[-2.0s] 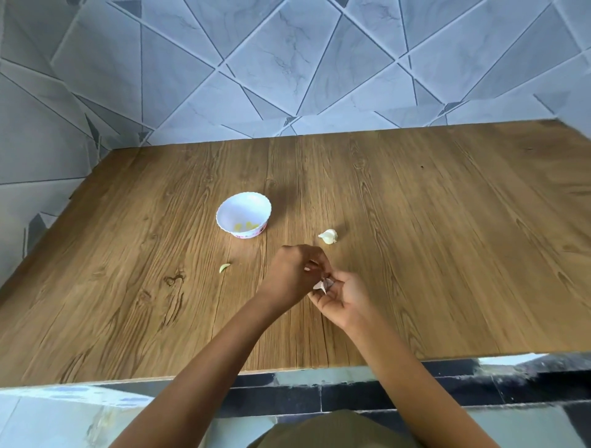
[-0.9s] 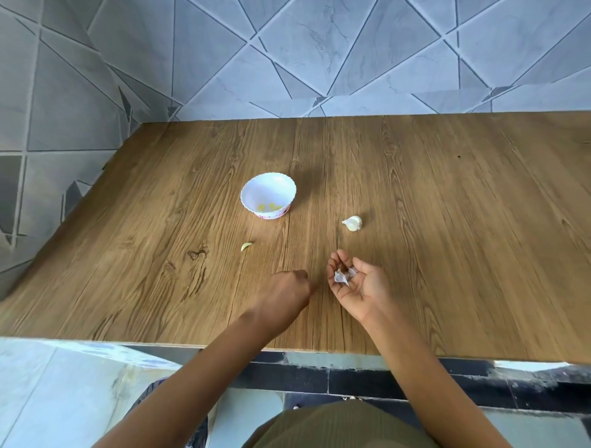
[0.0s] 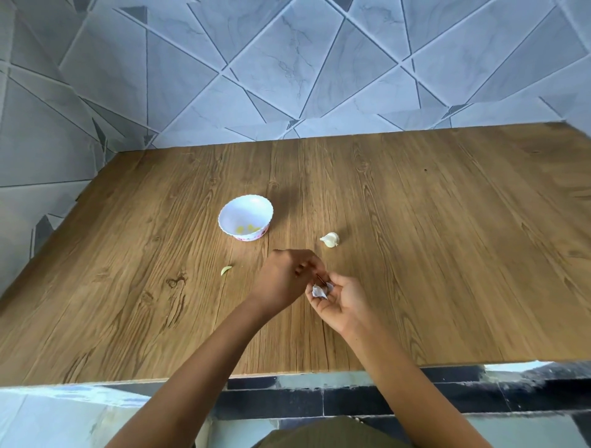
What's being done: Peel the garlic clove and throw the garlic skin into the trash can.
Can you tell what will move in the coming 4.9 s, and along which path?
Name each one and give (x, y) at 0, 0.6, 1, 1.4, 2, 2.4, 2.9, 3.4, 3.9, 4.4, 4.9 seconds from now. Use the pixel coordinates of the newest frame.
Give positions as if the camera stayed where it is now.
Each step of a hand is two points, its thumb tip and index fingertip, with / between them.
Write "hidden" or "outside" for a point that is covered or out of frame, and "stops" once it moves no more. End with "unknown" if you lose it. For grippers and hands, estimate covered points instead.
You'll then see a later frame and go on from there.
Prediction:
papery white garlic skins: (320, 291) (284, 289) (197, 328) outside outside hidden hidden hidden hidden hidden hidden
left hand: (305, 270)/(322, 272) (229, 292)/(224, 269) (133, 363)/(110, 341) outside outside outside outside outside outside outside (211, 315)/(198, 283)
right hand: (321, 272)/(311, 270) (285, 268)/(271, 268) (192, 308)/(173, 315) (61, 435)/outside outside outside (140, 445)/outside outside outside outside/(22, 421) (281, 310)/(290, 279)

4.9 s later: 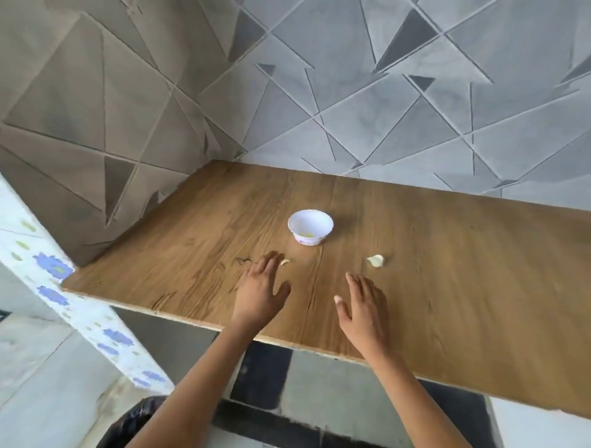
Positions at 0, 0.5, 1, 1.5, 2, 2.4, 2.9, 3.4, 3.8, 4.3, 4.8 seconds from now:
small white garlic bulb: (376, 260) (376, 260) (376, 260) (377, 267) (388, 261) (385, 262) (389, 255) stops
pale garlic clove: hidden hidden hidden hidden hidden hidden (377, 246) (358, 268) (343, 289) (341, 290) (347, 281)
left hand: (289, 281)/(283, 256) (293, 255)/(296, 258) (312, 225)/(311, 227) (377, 248)/(389, 248) (391, 248)/(392, 248) (385, 250)/(388, 249) (379, 240)/(380, 241) (358, 267)/(362, 263) (344, 286)/(344, 285) (341, 285)/(343, 285) (346, 278)/(347, 278)
right hand: (340, 296)/(350, 275) (365, 283)/(380, 265) (357, 284)/(374, 266) (382, 281)/(395, 259) (394, 253)/(390, 250) (389, 253)/(388, 247) (390, 250)/(391, 248) (385, 266)/(391, 250) (367, 288)/(374, 266) (365, 289)/(373, 267) (354, 283)/(350, 278)

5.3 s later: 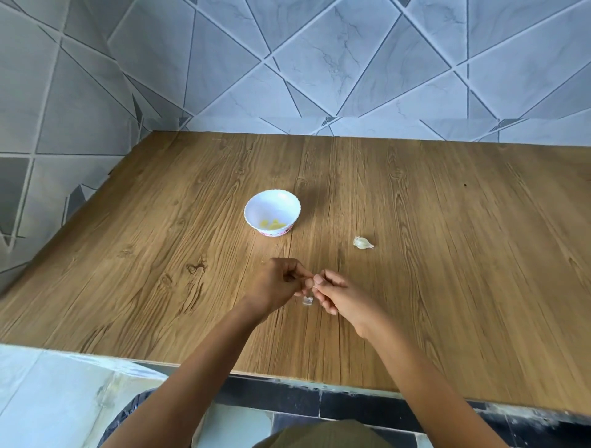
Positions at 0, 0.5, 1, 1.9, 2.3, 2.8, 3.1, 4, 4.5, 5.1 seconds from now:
left hand: (312, 282)/(312, 281) (314, 276)/(313, 285) (318, 282)/(311, 285) (305, 276)/(305, 274) (308, 274)/(311, 280) (312, 269)/(315, 284) (304, 271)/(310, 283) (310, 271)/(314, 273) (304, 269)/(311, 279) (302, 266)/(301, 273)
right hand: (311, 278)/(313, 292) (315, 268)/(314, 285) (321, 270)/(325, 289) (308, 284)/(320, 282) (308, 282)/(309, 287) (320, 271)/(325, 286) (320, 269)/(315, 289) (318, 268)/(309, 290) (314, 276)/(312, 264) (318, 274)/(316, 278)

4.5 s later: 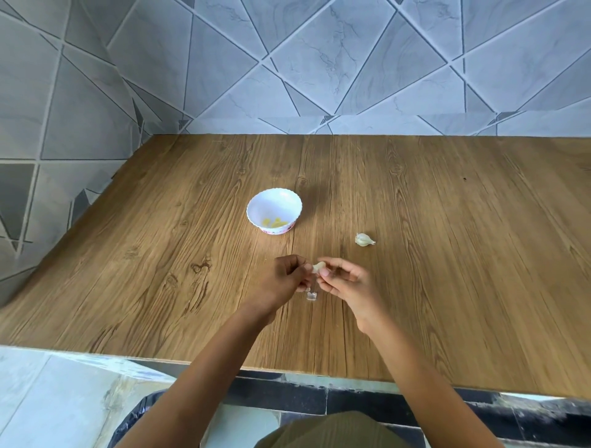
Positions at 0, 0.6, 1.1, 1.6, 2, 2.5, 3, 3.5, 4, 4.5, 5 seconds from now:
pale garlic clove: (318, 267) (318, 268) (322, 265) (316, 266) (315, 269) (316, 277) (319, 279) (318, 274) (300, 343) stops
left hand: (308, 265)/(316, 275) (306, 262)/(305, 269) (294, 268)/(306, 264) (318, 265)/(316, 262) (319, 266)/(315, 264) (313, 280)/(315, 277) (312, 274)/(317, 275) (313, 277)/(314, 273) (303, 277)/(309, 272) (296, 322)/(305, 313) (303, 347)/(309, 340)
right hand: (318, 271)/(316, 260) (322, 270)/(320, 274) (321, 271)/(318, 264) (319, 265)/(317, 264) (316, 270)/(315, 272) (318, 279)/(320, 278) (320, 275)/(319, 281) (321, 268)/(325, 277) (322, 276)/(325, 275) (328, 290)/(324, 278) (331, 302)/(326, 290)

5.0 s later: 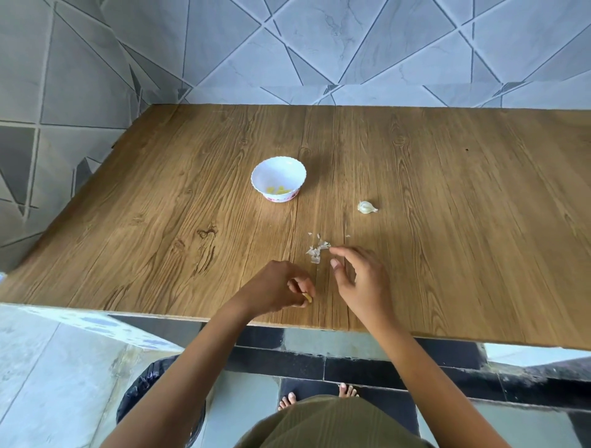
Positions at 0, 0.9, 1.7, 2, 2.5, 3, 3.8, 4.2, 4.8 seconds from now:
pale garlic clove: (307, 297) (328, 219) (321, 210) (323, 215) (320, 221) (322, 222) (319, 227) (321, 220) (324, 224)
left hand: (309, 303)/(314, 297) (328, 222)/(331, 217) (317, 208)/(316, 203) (319, 214)/(324, 210) (316, 216)/(318, 215) (318, 223)/(324, 215) (318, 228)/(325, 219) (321, 215)/(321, 220) (320, 230)/(323, 223)
right hand: (336, 262)/(332, 250) (335, 220)/(332, 210) (335, 217)/(334, 213) (324, 221)/(323, 219) (325, 224)/(321, 220) (327, 224)/(324, 228) (342, 225)/(341, 231) (335, 227)/(331, 221) (327, 230)/(326, 221)

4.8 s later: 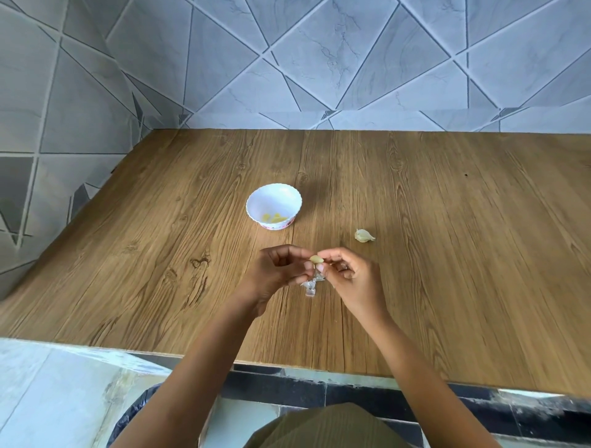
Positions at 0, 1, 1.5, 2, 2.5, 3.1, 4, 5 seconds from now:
pale garlic clove: (316, 259) (319, 266) (314, 263) (311, 264) (250, 252) (260, 259) stops
papery garlic skin flakes: (311, 285) (311, 285) (311, 285) (311, 285) (311, 285) (311, 285) (339, 276) (431, 302)
left hand: (312, 266)/(315, 258) (312, 266)/(318, 262) (310, 262)/(313, 257) (307, 258)/(310, 250) (260, 255)/(262, 252) (308, 267)/(335, 258) (329, 272)/(337, 271) (358, 270)/(380, 275)
right hand: (320, 265)/(318, 256) (320, 265)/(313, 268) (315, 266)/(311, 264) (314, 265)/(313, 260) (337, 290)/(344, 264) (339, 289)/(350, 260) (372, 263)/(354, 257) (429, 284)/(416, 274)

